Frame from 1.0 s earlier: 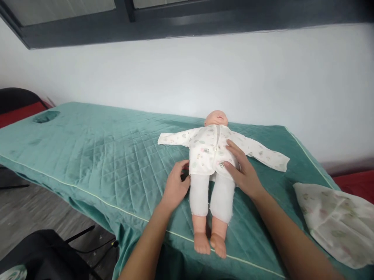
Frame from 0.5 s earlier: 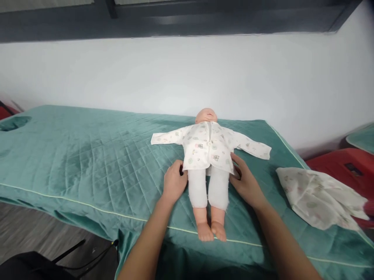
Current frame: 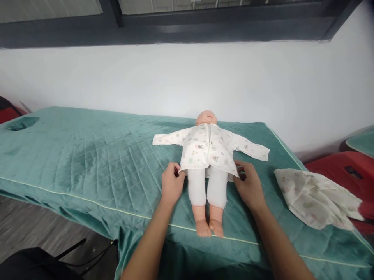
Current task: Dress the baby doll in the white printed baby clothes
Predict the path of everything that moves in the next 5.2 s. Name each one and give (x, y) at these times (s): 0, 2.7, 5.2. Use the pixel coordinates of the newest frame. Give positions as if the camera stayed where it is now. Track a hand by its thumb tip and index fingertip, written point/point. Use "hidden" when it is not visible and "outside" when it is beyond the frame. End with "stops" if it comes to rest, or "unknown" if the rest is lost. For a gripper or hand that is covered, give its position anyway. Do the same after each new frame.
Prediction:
white printed baby shirt: (208, 148) (207, 138) (204, 140)
left hand: (180, 173)/(181, 173) (183, 128)/(182, 123) (172, 150)/(170, 143)
right hand: (235, 177)/(233, 163) (233, 147)/(237, 140) (225, 138)/(227, 133)

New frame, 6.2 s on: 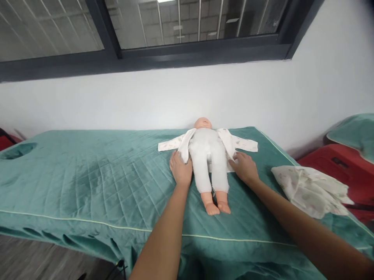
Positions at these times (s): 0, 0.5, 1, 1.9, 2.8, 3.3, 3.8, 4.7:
left hand: (189, 158)/(185, 154) (182, 162)/(183, 160) (184, 163)/(181, 156) (193, 173)/(193, 170) (192, 172)/(194, 169) (189, 170)/(190, 168) (185, 172)/(187, 167) unknown
right hand: (231, 160)/(234, 159) (239, 159)/(245, 159) (251, 175)/(252, 169) (226, 176)/(222, 174) (244, 181)/(240, 176) unknown

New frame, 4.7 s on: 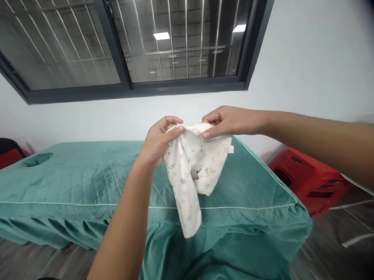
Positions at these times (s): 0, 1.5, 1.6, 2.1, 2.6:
white printed baby pants: (194, 165) (187, 179) (188, 177) (192, 181) (201, 195)
left hand: (186, 129)/(181, 125) (189, 161)/(191, 161) (190, 163)/(194, 163) (192, 165)/(194, 163) (199, 180)/(201, 183)
right hand: (201, 137)/(207, 137) (189, 166)/(185, 167) (188, 155)/(186, 158) (197, 172)/(191, 170) (208, 188)/(206, 188)

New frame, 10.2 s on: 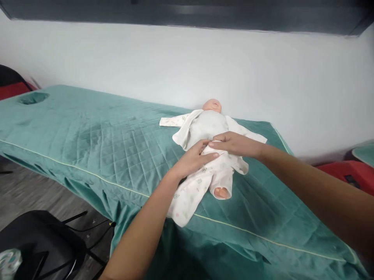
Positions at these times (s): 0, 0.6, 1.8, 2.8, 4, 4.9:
white printed baby pants: (207, 177) (202, 174) (203, 173) (201, 186) (204, 172) (205, 173)
left hand: (218, 153)/(215, 142) (200, 146)/(204, 148) (196, 154)/(201, 150) (189, 195)/(190, 194) (189, 146)/(190, 144) (188, 127)/(185, 123)
right hand: (208, 147)/(215, 154) (204, 160)/(198, 156) (197, 154)/(191, 151) (206, 172)/(207, 172) (205, 153)/(201, 152) (229, 136)/(228, 134)

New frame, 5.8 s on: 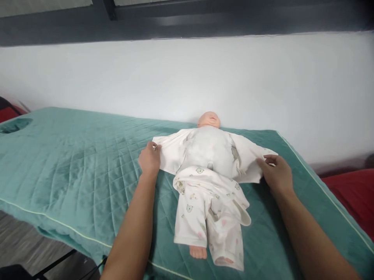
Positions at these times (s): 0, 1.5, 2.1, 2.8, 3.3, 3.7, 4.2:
white printed baby pants: (210, 210) (210, 218) (209, 210) (206, 201) (206, 199) (210, 198) (210, 198)
left hand: (159, 147)/(157, 149) (202, 183)/(202, 181) (204, 175)/(199, 177) (187, 161)/(188, 163) (191, 166)/(194, 167) (196, 170)/(203, 167) (188, 160)/(190, 161)

